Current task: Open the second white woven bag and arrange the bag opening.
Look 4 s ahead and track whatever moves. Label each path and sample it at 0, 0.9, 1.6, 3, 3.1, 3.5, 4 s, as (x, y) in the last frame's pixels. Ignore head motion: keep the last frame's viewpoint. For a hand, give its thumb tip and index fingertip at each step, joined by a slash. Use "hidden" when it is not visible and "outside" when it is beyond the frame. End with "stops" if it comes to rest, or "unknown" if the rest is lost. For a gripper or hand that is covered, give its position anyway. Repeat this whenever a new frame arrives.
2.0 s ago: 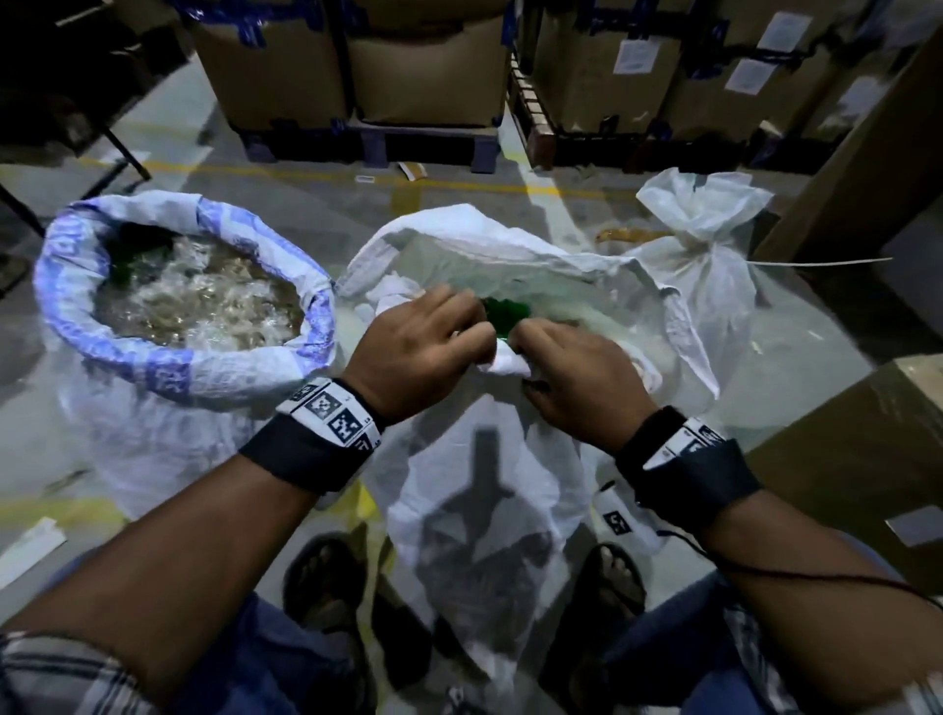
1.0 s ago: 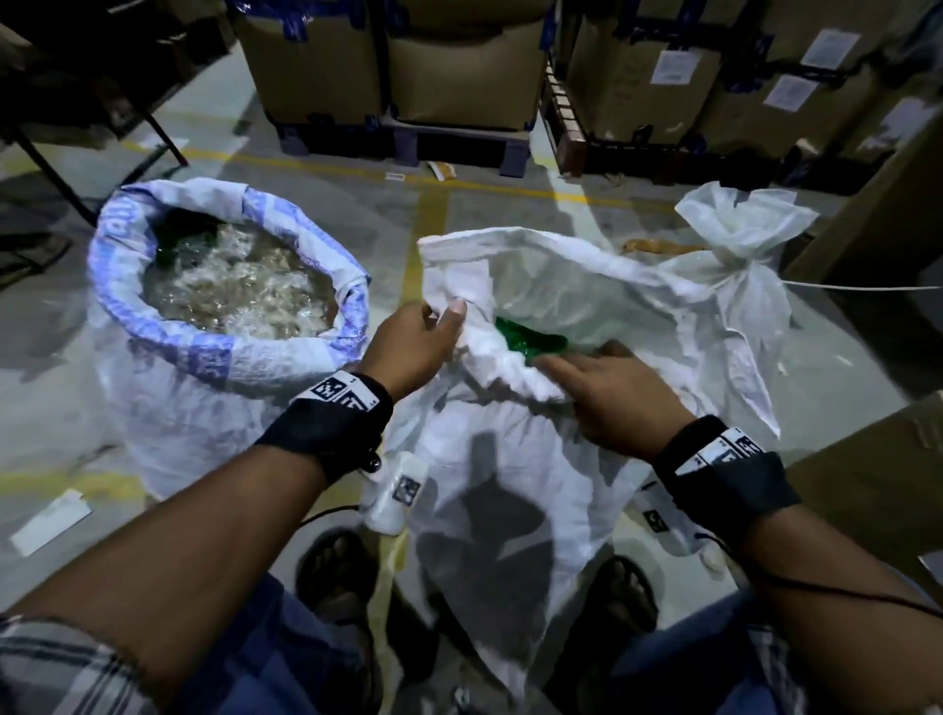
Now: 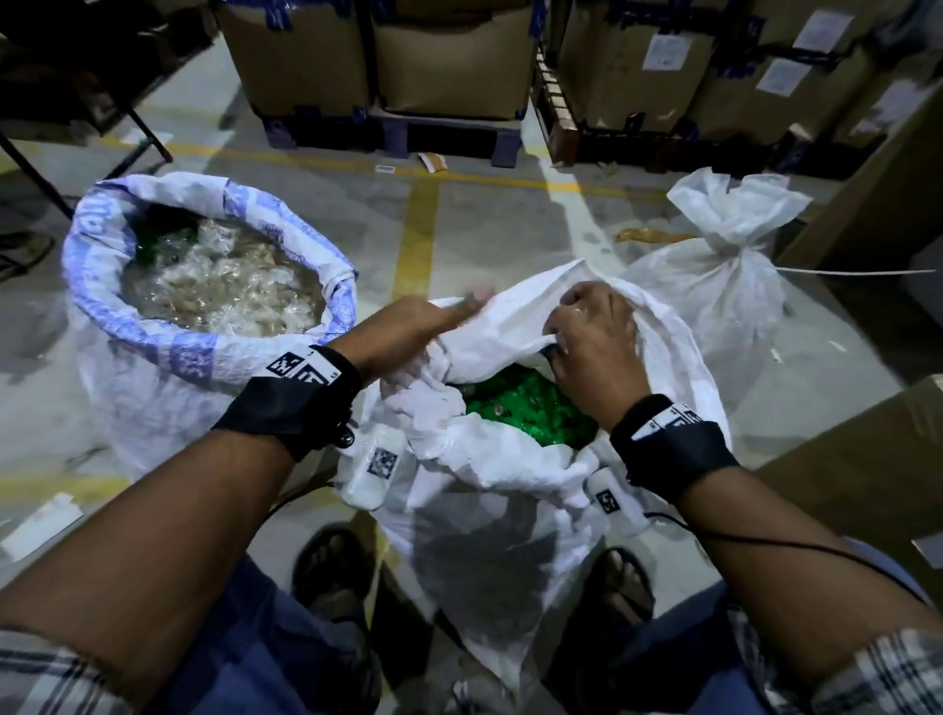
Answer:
white woven bag of green pieces: (523, 457) (529, 476) (519, 472) (477, 498) (474, 502) (455, 505) (450, 507)
left hand: (490, 292)/(466, 344) (464, 345)/(481, 345) (464, 326)/(454, 336) (512, 314)/(519, 286) (527, 338)/(533, 304) (462, 306)/(444, 284) (458, 321)/(460, 319)
right hand: (552, 353)/(554, 332) (557, 326)/(561, 340) (568, 344)/(588, 357) (575, 305)/(533, 323) (564, 308)/(519, 320) (538, 365)/(569, 362) (538, 381)/(524, 382)

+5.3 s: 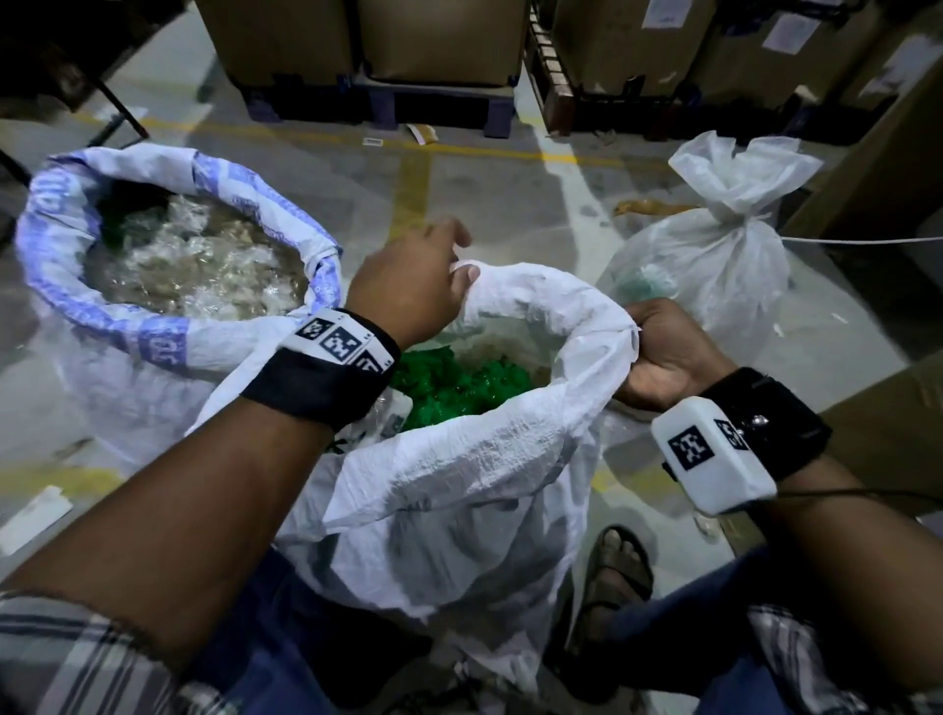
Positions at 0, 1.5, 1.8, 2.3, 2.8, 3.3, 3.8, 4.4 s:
white woven bag of green pieces: (457, 464) (494, 434) (494, 435) (487, 439) (516, 414) (529, 399) (528, 390) (530, 386)
left hand: (475, 264)/(467, 242) (475, 364)/(500, 334) (489, 351)/(506, 313) (471, 346)/(481, 339) (496, 388)/(501, 333) (509, 349)/(525, 331) (461, 280)/(436, 316) (405, 314)/(415, 309)
right hand: (587, 330)/(536, 307) (593, 346)/(546, 300) (564, 366)/(555, 304) (543, 380)/(529, 339) (613, 333)/(604, 327) (553, 380)/(568, 341) (577, 370)/(572, 347) (524, 401)/(547, 369)

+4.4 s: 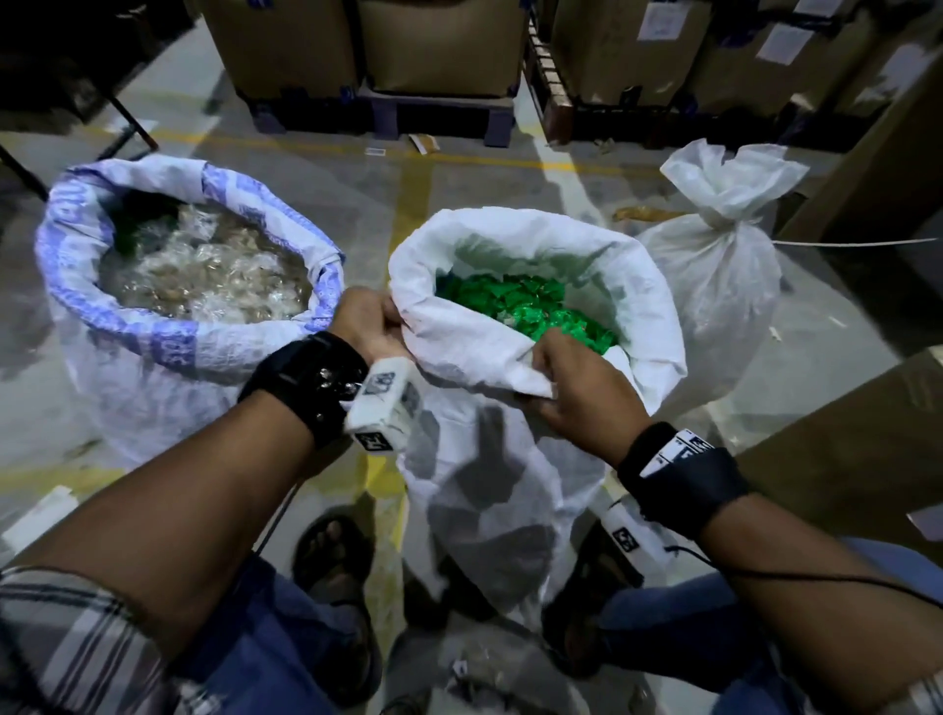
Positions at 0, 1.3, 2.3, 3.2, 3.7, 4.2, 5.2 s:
white woven bag of green pieces: (523, 383) (500, 408) (492, 395) (480, 438) (483, 450) (474, 445) (500, 452)
left hand: (404, 315)/(413, 310) (372, 306)/(385, 303) (418, 310)/(406, 263) (459, 274)/(441, 251) (411, 291)/(419, 295) (410, 261)/(393, 281) (388, 345)/(395, 347)
right hand: (517, 398)/(540, 367) (477, 435)/(491, 354) (423, 471)/(429, 449) (547, 275)/(554, 286) (530, 303)/(557, 290) (597, 329)/(594, 345) (604, 418)/(599, 425)

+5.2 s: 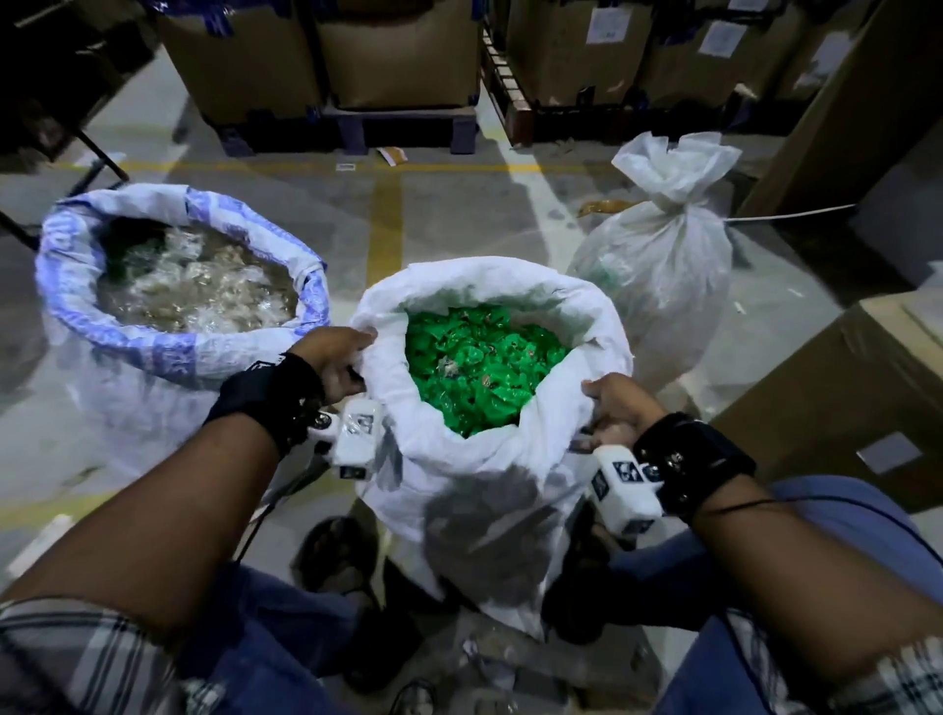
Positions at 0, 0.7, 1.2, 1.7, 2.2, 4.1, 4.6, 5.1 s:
white woven bag of green pieces: (486, 427) (482, 415) (451, 422) (450, 419) (448, 420) (484, 416) (466, 429) (467, 440)
left hand: (374, 339)/(382, 340) (387, 319)/(346, 307) (537, 410)/(514, 373) (554, 454)/(523, 421) (534, 455)/(519, 420) (360, 322)/(376, 322) (405, 312)/(392, 291) (416, 296)/(409, 300)
right hand: (578, 388)/(573, 394) (602, 346)/(652, 344) (582, 334)/(581, 344) (601, 343)/(578, 345) (582, 332)/(570, 345) (514, 462)/(499, 443) (502, 306)/(508, 290) (500, 301)/(522, 321)

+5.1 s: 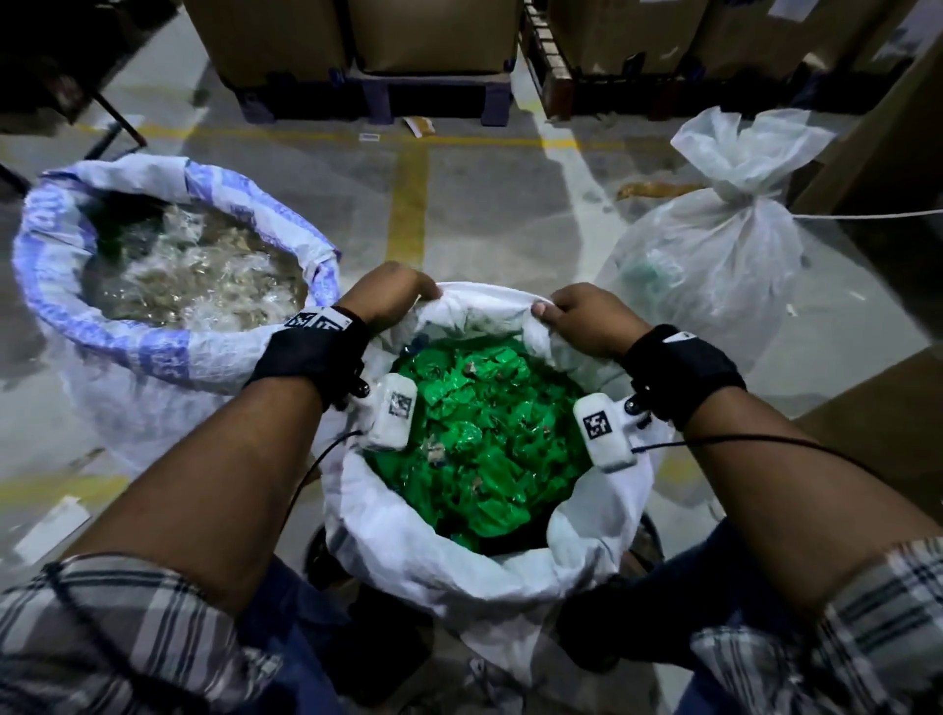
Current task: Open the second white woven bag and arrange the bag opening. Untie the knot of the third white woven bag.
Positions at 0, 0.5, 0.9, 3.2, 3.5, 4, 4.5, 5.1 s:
white woven bag of green pieces: (486, 464) (473, 468) (495, 471) (484, 412) (484, 408) (484, 349) (432, 282) (436, 268)
left hand: (436, 296)/(428, 299) (412, 308)/(376, 292) (386, 319)/(336, 338) (354, 344)/(355, 353) (390, 327)/(362, 345) (383, 252)/(378, 272) (362, 275)/(361, 281) (603, 283)/(587, 288)
right hand: (533, 306)/(557, 331) (579, 277)/(552, 296) (605, 351)/(654, 345) (622, 373)/(621, 378) (550, 375)/(604, 373) (562, 329)/(565, 318) (490, 290)/(501, 279) (615, 321)/(606, 312)

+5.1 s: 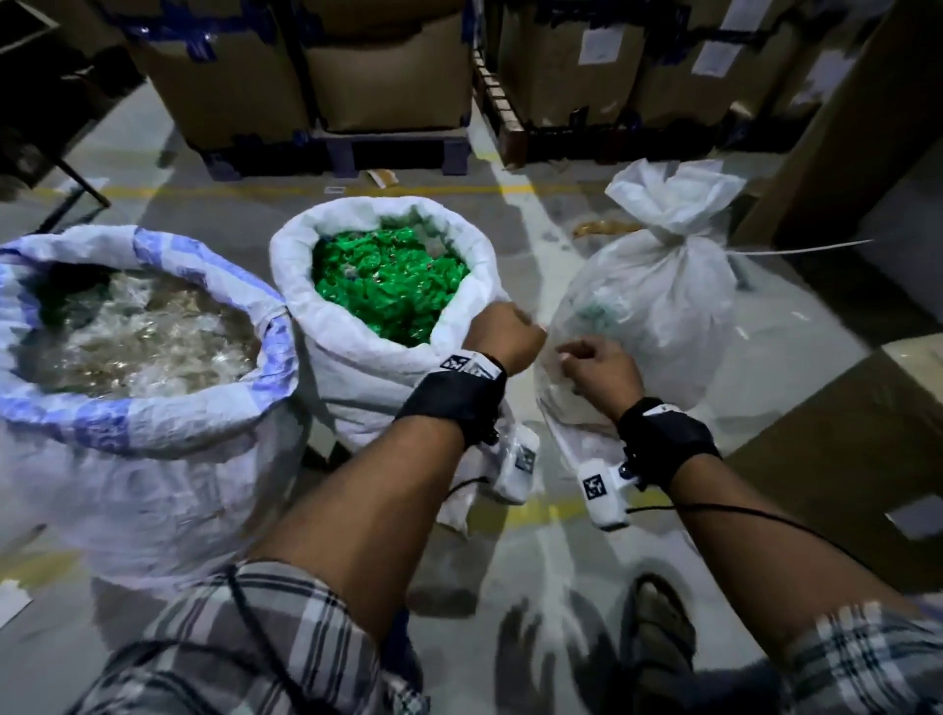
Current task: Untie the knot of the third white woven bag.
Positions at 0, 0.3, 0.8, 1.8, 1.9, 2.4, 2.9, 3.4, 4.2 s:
knotted white woven bag: (648, 302) (654, 291) (648, 305) (621, 482) (623, 485) (632, 487) (616, 497) (619, 494) (630, 498)
left hand: (544, 326)/(532, 331) (638, 336)/(629, 346) (614, 344)/(601, 360) (658, 396)/(674, 381) (658, 395)/(678, 384) (667, 376)/(682, 381) (621, 399)/(679, 367) (613, 375)/(607, 358) (647, 419)/(657, 427)
right hand: (564, 360)/(555, 352) (656, 319)/(670, 307) (647, 325)/(681, 319) (632, 516)/(652, 523) (644, 499)/(659, 512) (660, 401)/(675, 399) (649, 423)/(659, 423) (670, 412)/(661, 412) (672, 418)/(684, 432)

